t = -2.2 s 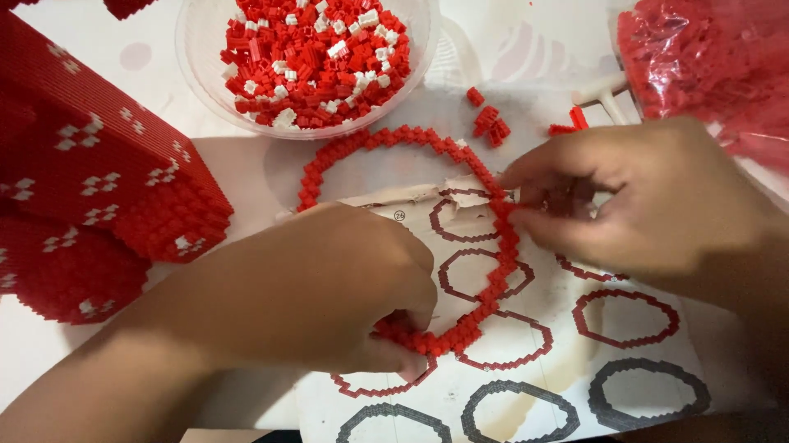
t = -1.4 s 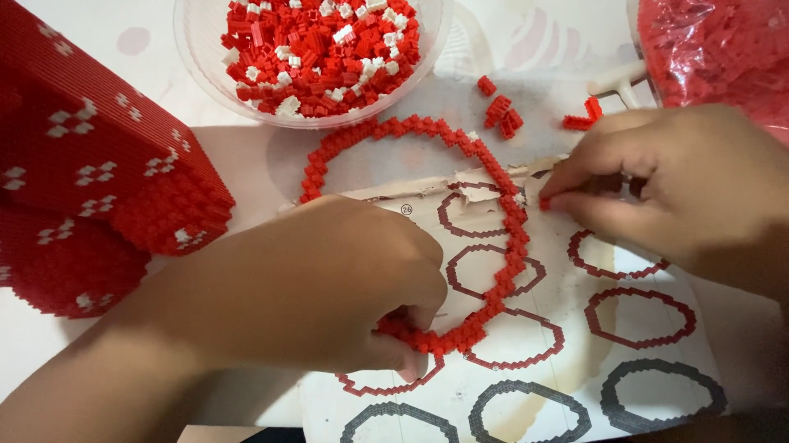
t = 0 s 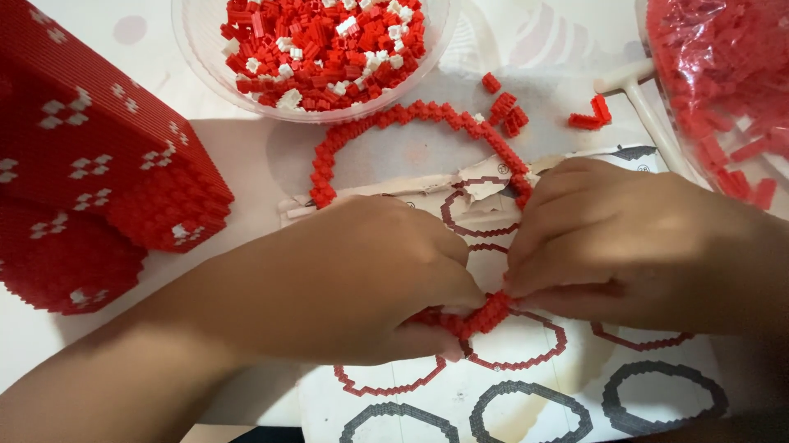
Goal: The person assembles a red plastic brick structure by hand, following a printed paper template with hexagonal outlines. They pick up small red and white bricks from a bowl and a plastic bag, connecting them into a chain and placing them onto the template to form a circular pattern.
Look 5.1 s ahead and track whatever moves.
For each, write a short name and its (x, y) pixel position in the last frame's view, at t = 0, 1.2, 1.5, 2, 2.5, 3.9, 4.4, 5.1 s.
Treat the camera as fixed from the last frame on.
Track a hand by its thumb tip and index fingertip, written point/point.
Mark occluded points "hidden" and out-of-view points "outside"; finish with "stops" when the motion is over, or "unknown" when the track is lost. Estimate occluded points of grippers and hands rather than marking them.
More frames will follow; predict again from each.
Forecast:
red brick ring: (422, 221) (422, 220) (422, 219) (421, 221) (422, 222) (470, 248) (470, 262) (452, 277)
small red brick: (507, 298) (507, 282) (506, 281) hidden hidden hidden hidden hidden
left hand: (451, 344)/(418, 316) (456, 343)/(420, 325) (456, 342)/(427, 325) (452, 335)/(422, 321) (452, 328)/(424, 326) (515, 358)/(527, 320) (515, 381)/(532, 330) (466, 418)/(432, 370)
right hand: (520, 304)/(508, 296) (523, 302)/(519, 304) (519, 300)/(526, 310) (530, 296)/(554, 312) (521, 304)/(539, 304) (591, 385)/(551, 284) (559, 390)/(519, 241) (556, 322)/(572, 288)

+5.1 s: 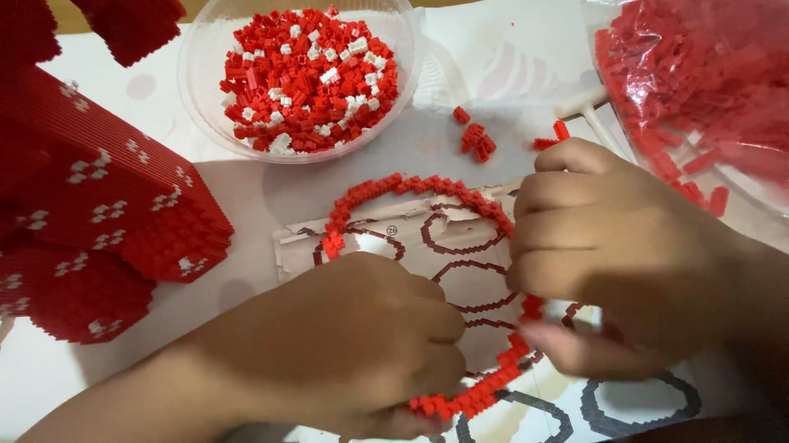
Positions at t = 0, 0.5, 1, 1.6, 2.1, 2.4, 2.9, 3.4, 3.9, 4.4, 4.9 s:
red brick ring: (432, 293) (428, 285) (431, 286) (434, 286) (434, 287) (431, 284) (431, 282) (433, 284) (428, 279) (500, 283) (471, 257)
small red brick: hidden hidden hidden hidden hidden hidden (483, 150) (502, 162) (521, 180) (548, 207) (526, 221)
left hand: (450, 423)/(418, 380) (386, 384)/(370, 325) (390, 384)/(372, 324) (390, 399)/(362, 341) (394, 404)/(374, 343) (415, 400)/(393, 362) (429, 399)/(401, 378) (414, 370)/(384, 377) (406, 382)/(384, 374) (407, 378)/(386, 378) (403, 378)/(396, 334)
right hand: (524, 329)/(539, 297) (524, 292)/(462, 290) (537, 273)/(484, 267) (552, 149)/(523, 149) (554, 142)/(539, 140) (547, 139)/(538, 114) (507, 168)/(480, 150) (505, 175)/(497, 150) (520, 186)/(476, 190) (531, 226)/(552, 192) (506, 264)/(484, 261)

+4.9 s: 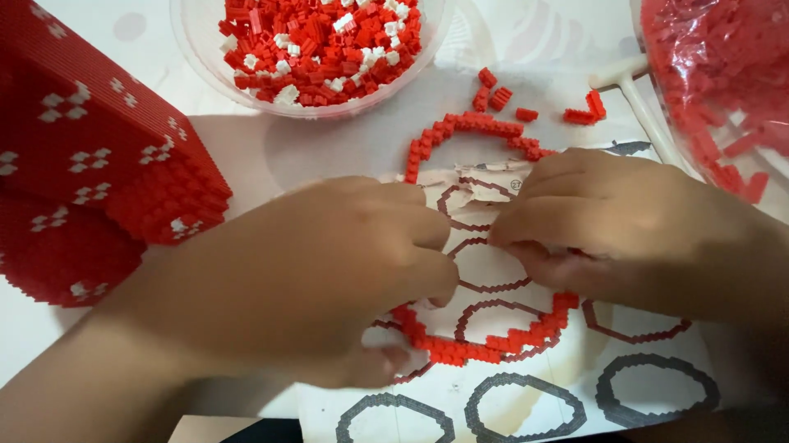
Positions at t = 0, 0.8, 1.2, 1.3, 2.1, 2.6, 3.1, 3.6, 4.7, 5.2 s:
red brick ring: (491, 239) (497, 216) (499, 213) (501, 213) (502, 219) (499, 215) (500, 213) (501, 215) stops
small red brick: (554, 202) (520, 218) (522, 214) (527, 221) (504, 327) stops
left hand: (411, 364)/(405, 318) (477, 335)/(437, 321) (488, 332)/(442, 325) (489, 339)/(447, 329) (493, 349)/(437, 343) (492, 347)/(431, 345) (492, 345)/(448, 349) (491, 351)/(426, 342) (483, 343)/(444, 347) (488, 342)/(437, 355)
right hand: (524, 249)/(499, 245) (532, 227)/(507, 216) (547, 224)/(523, 215) (565, 232)/(536, 217) (512, 332)/(523, 340) (514, 330)/(528, 346) (514, 330)/(529, 347) (507, 337)/(537, 366) (517, 336)/(542, 365) (534, 344)/(508, 336)

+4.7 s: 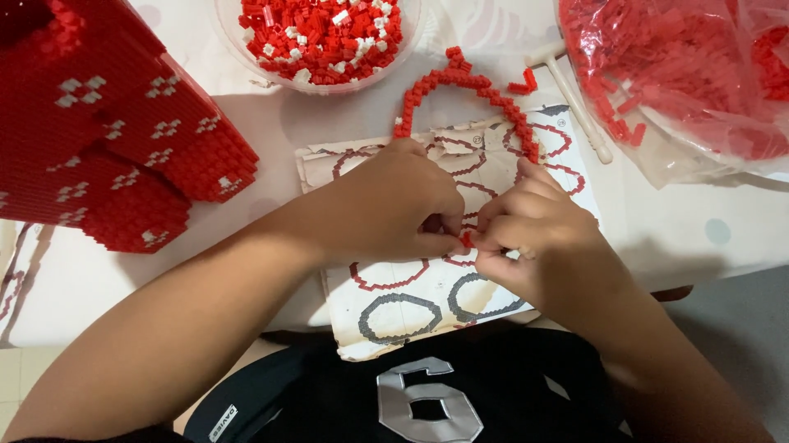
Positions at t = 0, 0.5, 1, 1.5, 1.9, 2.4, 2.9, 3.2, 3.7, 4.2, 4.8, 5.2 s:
red brick ring: (466, 160) (466, 159) (465, 160) (485, 174) (481, 184) (484, 192) (494, 170) (508, 163) (527, 149) (492, 184) (463, 197) (454, 185)
left hand: (457, 248)/(431, 254) (461, 245)/(427, 256) (458, 244)/(429, 250) (475, 258)/(459, 252) (486, 273)/(444, 246) (485, 281)/(449, 258) (493, 280)/(456, 260) (511, 288)/(460, 268) (518, 290)/(452, 268) (487, 317)/(443, 274) (423, 262)/(416, 230) (398, 237)/(374, 212)
right hand: (480, 243)/(497, 257) (491, 246)/(474, 242) (489, 239)/(478, 248) (476, 244)/(492, 220) (479, 262)/(490, 224) (483, 236)/(511, 253) (578, 279)/(571, 306) (508, 269)/(509, 292) (514, 262)/(509, 298) (537, 239)/(535, 246) (521, 210)/(527, 160) (516, 213)/(529, 156)

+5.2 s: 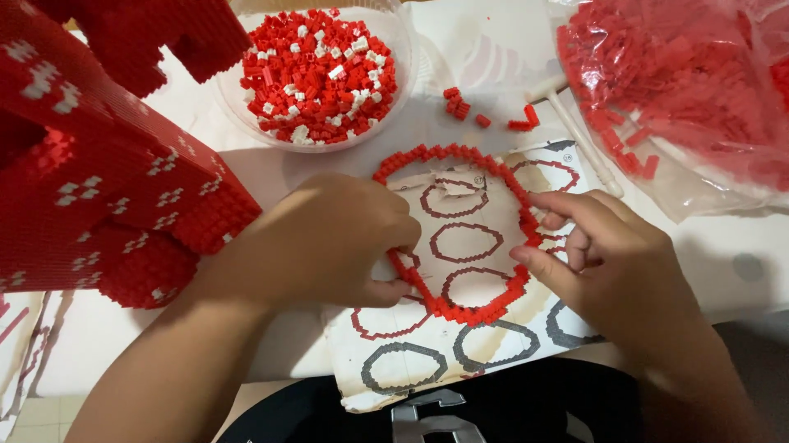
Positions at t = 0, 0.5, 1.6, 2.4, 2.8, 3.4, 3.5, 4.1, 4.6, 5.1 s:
small red brick: (482, 121) (482, 121) (482, 121) (530, 210) (554, 256) (558, 261) (558, 261) (555, 262) (518, 281) (516, 280)
left hand: (399, 287)/(374, 263) (401, 284)/(374, 256) (463, 343)/(464, 309) (424, 322)/(398, 308) (376, 271)/(357, 288) (430, 306)/(396, 289) (449, 321)/(432, 288) (445, 324)/(428, 321) (460, 334)/(488, 300) (464, 336)/(486, 301)
right hand: (521, 259)/(531, 201) (529, 286)/(524, 284) (563, 239)/(550, 219) (501, 134)/(499, 127) (560, 268)/(558, 264) (577, 282)/(558, 252) (576, 280)/(554, 257) (571, 280)/(561, 255) (530, 297)/(524, 276) (526, 293)/(521, 272)

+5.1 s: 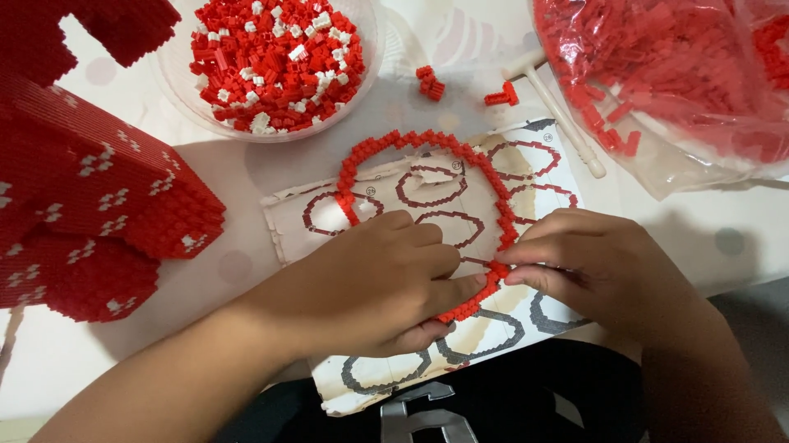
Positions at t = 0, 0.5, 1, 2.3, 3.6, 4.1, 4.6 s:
left hand: (447, 329)/(468, 291) (445, 331)/(470, 290) (444, 331)/(471, 289) (445, 333)/(468, 294) (349, 257)/(326, 260) (339, 256)/(314, 262) (363, 273)/(379, 247)
right hand: (510, 280)/(504, 258) (513, 278)/(506, 258) (510, 277)/(505, 257) (549, 291)/(525, 289) (524, 278)/(500, 275) (508, 275)/(497, 275) (526, 279)/(507, 274)

